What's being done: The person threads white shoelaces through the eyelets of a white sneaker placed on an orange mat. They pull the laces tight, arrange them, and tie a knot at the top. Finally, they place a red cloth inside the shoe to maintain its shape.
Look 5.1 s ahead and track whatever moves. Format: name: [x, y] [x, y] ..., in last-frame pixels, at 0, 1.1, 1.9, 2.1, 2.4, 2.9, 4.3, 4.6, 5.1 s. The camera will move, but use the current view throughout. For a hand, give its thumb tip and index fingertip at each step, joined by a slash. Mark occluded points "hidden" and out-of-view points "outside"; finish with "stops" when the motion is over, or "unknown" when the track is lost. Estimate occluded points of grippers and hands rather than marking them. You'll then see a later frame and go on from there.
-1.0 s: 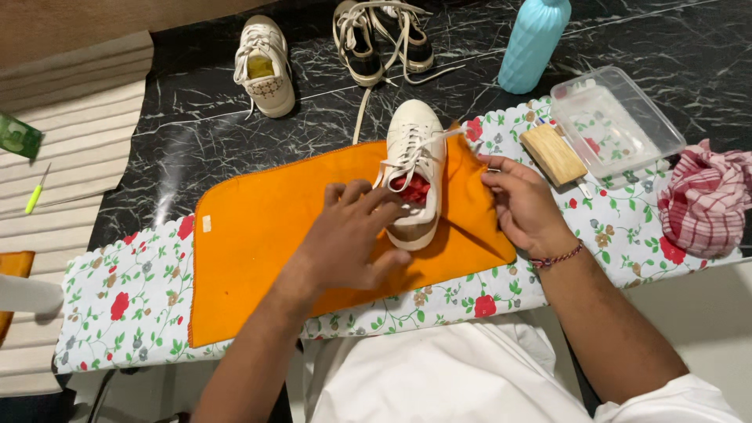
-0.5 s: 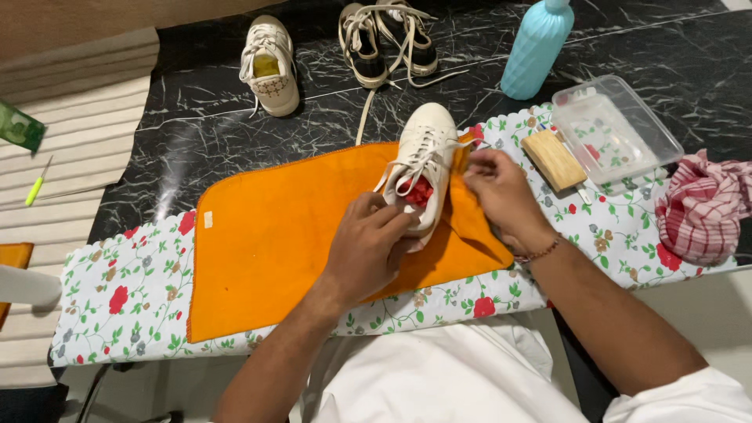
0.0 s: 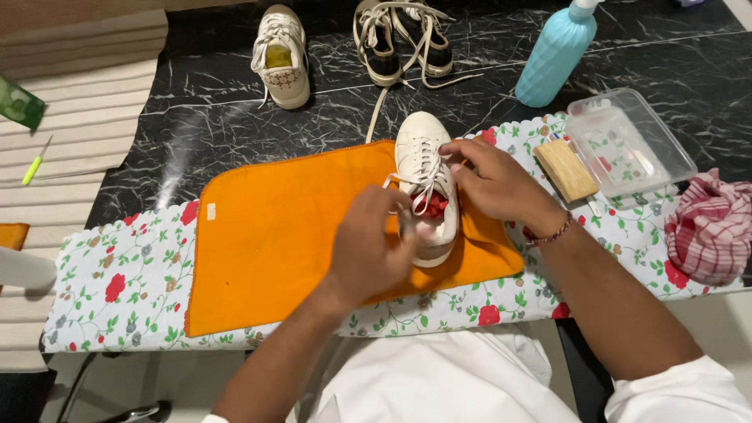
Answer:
white sneaker with red cloth inside: [425, 186] [425, 188] [425, 188] [425, 188] [425, 188] [425, 188] [421, 177] [412, 167] [391, 157]
white shoelace: [425, 172] [429, 168] [425, 163] [425, 168] [425, 169] [419, 161] [414, 167] [410, 145] [410, 145]
left hand: [432, 231]/[411, 206] [425, 198]/[415, 187] [400, 165]/[402, 173] [394, 153]/[403, 168] [398, 156]/[395, 173] [408, 153]/[389, 175] [451, 241]/[422, 227] [411, 200]/[393, 194] [315, 111]/[323, 105]
right hand: [454, 165]/[440, 150] [436, 162]/[428, 153] [449, 143]/[443, 173] [455, 142]/[455, 171] [452, 139]/[454, 164] [462, 131]/[461, 154] [445, 164]/[434, 159] [465, 173]/[439, 136] [428, 241]/[422, 148]

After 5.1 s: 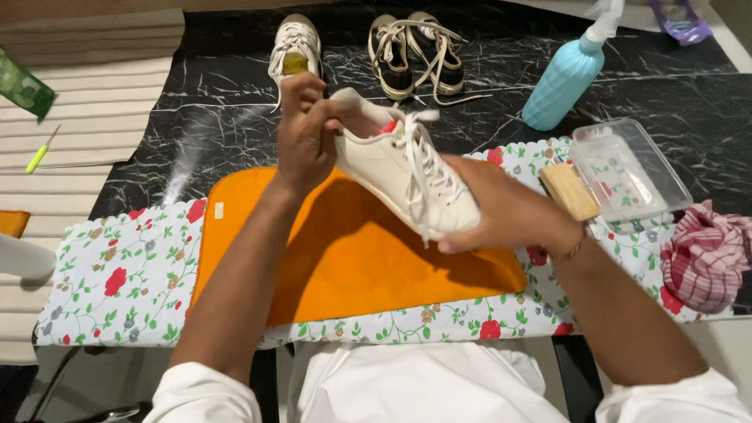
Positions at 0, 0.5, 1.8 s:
white sneaker with red cloth inside: [405, 168] [410, 202] [346, 34]
left hand: [337, 118]/[343, 114] [378, 147]/[375, 145] [365, 63]/[366, 61]
right hand: [438, 252]/[435, 161] [416, 274]/[450, 202] [405, 227]/[398, 206]

